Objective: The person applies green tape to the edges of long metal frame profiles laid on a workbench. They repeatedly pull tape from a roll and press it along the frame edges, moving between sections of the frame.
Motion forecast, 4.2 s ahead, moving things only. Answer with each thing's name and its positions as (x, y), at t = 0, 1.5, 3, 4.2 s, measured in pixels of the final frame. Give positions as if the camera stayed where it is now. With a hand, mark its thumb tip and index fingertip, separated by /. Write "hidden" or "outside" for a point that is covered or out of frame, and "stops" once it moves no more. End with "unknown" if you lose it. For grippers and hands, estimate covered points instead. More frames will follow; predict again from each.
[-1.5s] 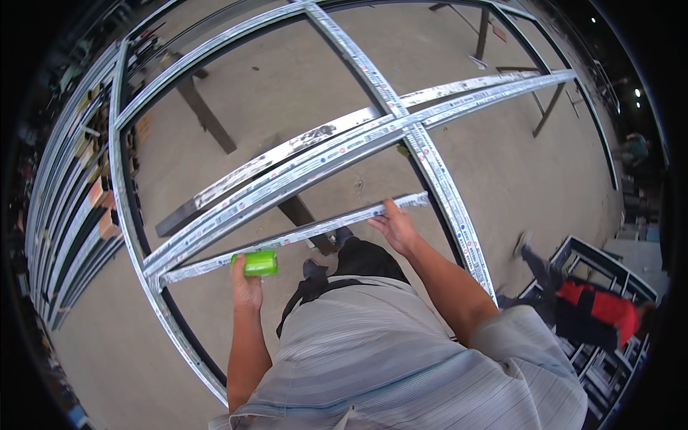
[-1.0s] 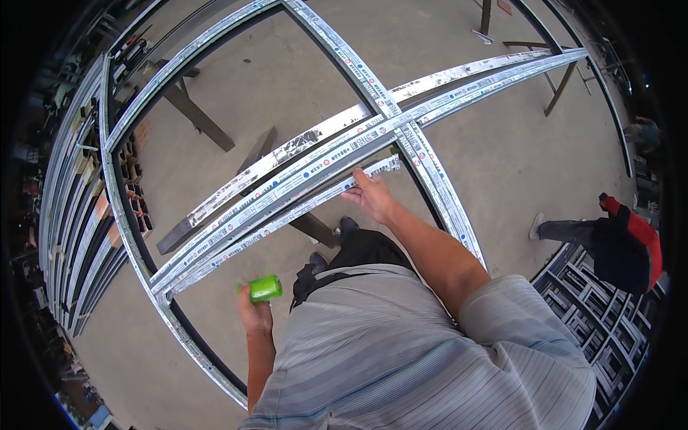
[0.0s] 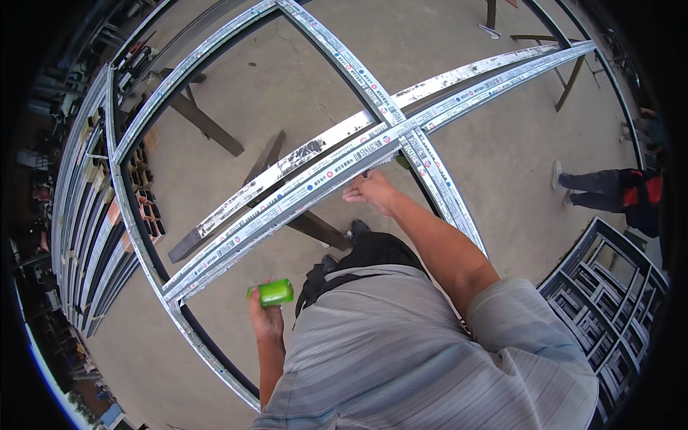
green roll of wrapping tape: (275, 292) (251, 255) (360, 302) (348, 299)
narrow metal strip with printed white film: (288, 217) (278, 231) stops
left hand: (253, 290)/(258, 285) (254, 243)/(257, 240) (235, 224)/(246, 228) (238, 228)/(247, 234)
right hand: (352, 176)/(349, 181) (240, 258)/(253, 242) (374, 305)/(362, 298) (359, 301)/(347, 292)

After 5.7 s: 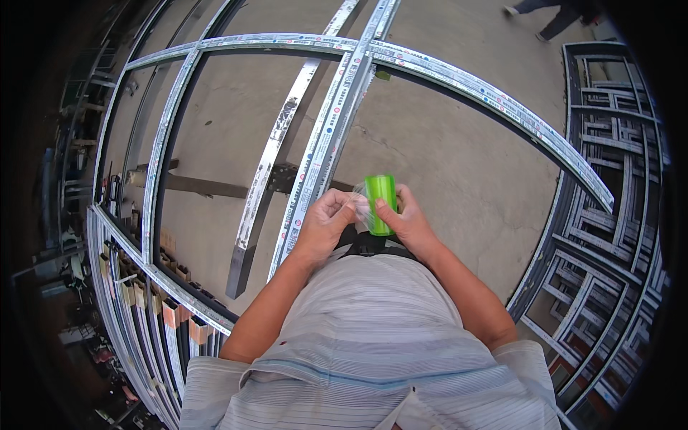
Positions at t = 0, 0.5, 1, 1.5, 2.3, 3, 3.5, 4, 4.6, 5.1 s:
green roll of wrapping tape: (381, 204) (351, 222) (339, 217) (347, 224) (330, 213) (317, 204) (313, 206) (296, 206) (277, 208) (277, 216)
left hand: (354, 203)/(356, 205) (325, 213)/(328, 214) (300, 194)/(300, 200) (280, 193)/(279, 200) (314, 206)/(327, 211) (315, 208)/(334, 222) (314, 208)/(324, 210) (301, 209)/(302, 208) (275, 202)/(283, 202) (276, 211)/(283, 209)
right hand: (377, 202)/(384, 186) (356, 262)/(360, 186) (341, 245)/(345, 183) (345, 244)/(357, 194) (328, 231)/(327, 206) (327, 228)/(324, 210) (292, 220)/(294, 210) (285, 214)/(299, 214) (289, 210)/(302, 208) (297, 206)/(282, 181)

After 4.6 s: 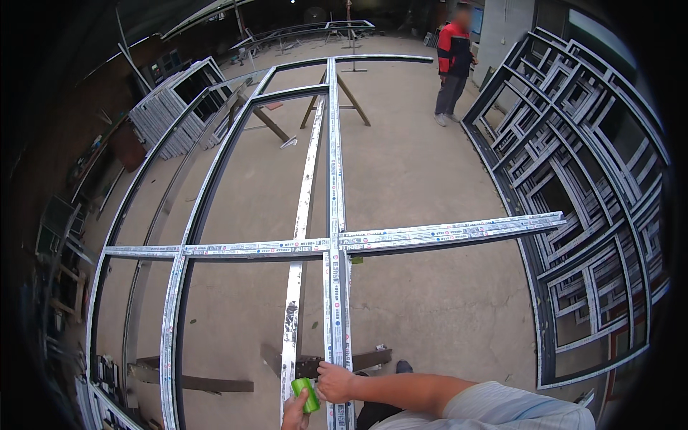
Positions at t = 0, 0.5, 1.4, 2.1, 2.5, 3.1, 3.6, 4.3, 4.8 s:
green roll of wrapping tape: (305, 395) (312, 400) (331, 396) (378, 388) (353, 391) (317, 392) (310, 397) (367, 391) (345, 394)
left hand: (303, 390)/(307, 388) (311, 396)/(313, 393) (334, 390)/(333, 393) (316, 384)/(328, 388) (335, 383)/(341, 388) (322, 394)/(323, 398) (315, 398)/(315, 396) (332, 390)/(344, 391) (358, 395)/(362, 394)
right hand: (320, 393)/(330, 388) (326, 388)/(305, 372) (351, 396)/(320, 372) (384, 399)/(374, 364) (354, 400)/(345, 388) (364, 383)/(362, 360) (323, 414)/(296, 381) (370, 404)/(368, 368) (358, 406)/(352, 400)

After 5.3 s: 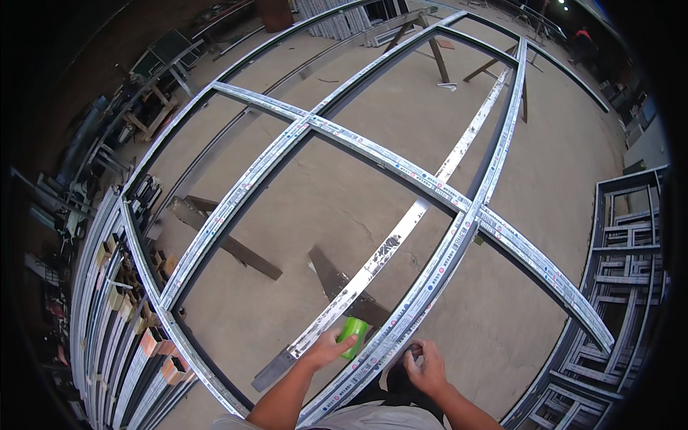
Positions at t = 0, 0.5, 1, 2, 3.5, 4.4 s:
green roll of wrapping tape: (351, 338) (360, 344) (372, 349) (406, 363) (455, 411) outside
left hand: (356, 338)/(349, 337) (366, 357)/(361, 338) (378, 365)/(372, 341) (388, 355)/(369, 327) (449, 414)/(444, 414) outside
right hand: (405, 357)/(415, 342) (357, 342)/(372, 334) (362, 349)/(364, 345) (395, 360)/(411, 354) (459, 403)/(442, 384) outside

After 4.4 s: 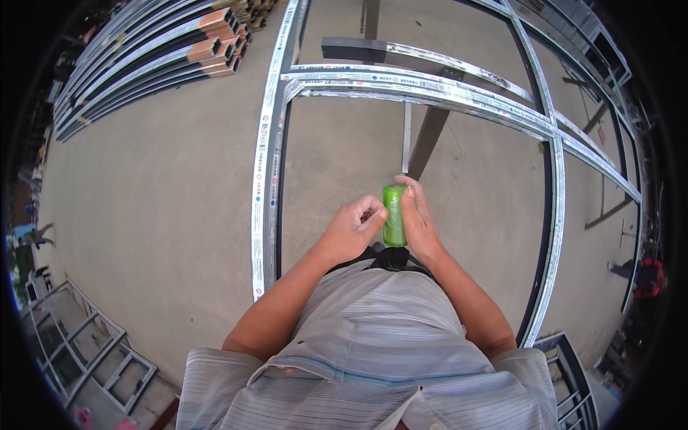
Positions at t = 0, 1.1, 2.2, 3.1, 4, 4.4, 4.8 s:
green roll of wrapping tape: (394, 215) (326, 311) (323, 328) hidden hidden (277, 307) (268, 315)
left hand: (385, 213)/(379, 219) (302, 291)/(305, 295) (259, 317)/(263, 320) (298, 311)/(302, 311) (297, 308)/(301, 304) (269, 305)/(274, 302) (262, 319)/(265, 307)
right hand: (408, 190)/(397, 181) (334, 332)/(323, 281) (331, 339)/(316, 302) (300, 326)/(299, 320) (274, 343)/(281, 334) stops

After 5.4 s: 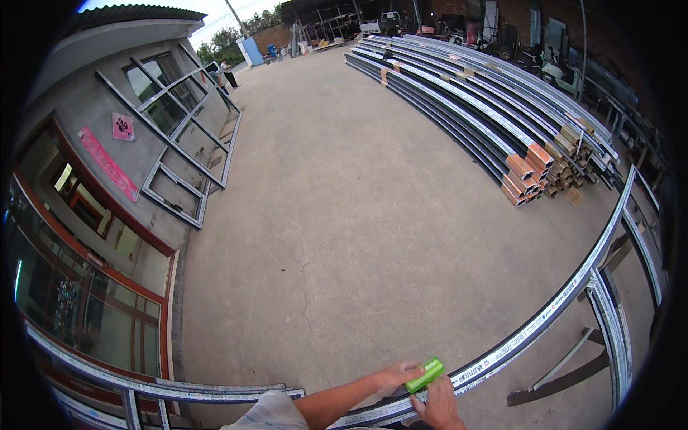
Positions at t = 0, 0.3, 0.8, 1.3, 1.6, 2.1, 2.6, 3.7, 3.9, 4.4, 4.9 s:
green roll of wrapping tape: (425, 375) (423, 381) (433, 401) (425, 419) (419, 399) (407, 363) (426, 394) (395, 369) (405, 373) (427, 404) (427, 428)
left hand: (425, 370)/(430, 372) (424, 375)/(429, 380) (418, 375)/(424, 380) (415, 366)/(416, 372) (418, 395)/(417, 396) (411, 364)/(406, 370) (411, 379)/(409, 381) (391, 363)/(397, 369) (392, 365)/(400, 368) (403, 386)/(406, 381) (425, 408)/(428, 372)
right hand: (414, 399)/(428, 381) (416, 400)/(438, 377) (417, 418)/(453, 384) (416, 429)/(445, 406) (404, 409)/(410, 395) (441, 408)/(471, 394) (408, 410)/(443, 380) (431, 401)/(459, 386) (400, 390)/(431, 361) (412, 419)/(421, 392) outside/(430, 422)

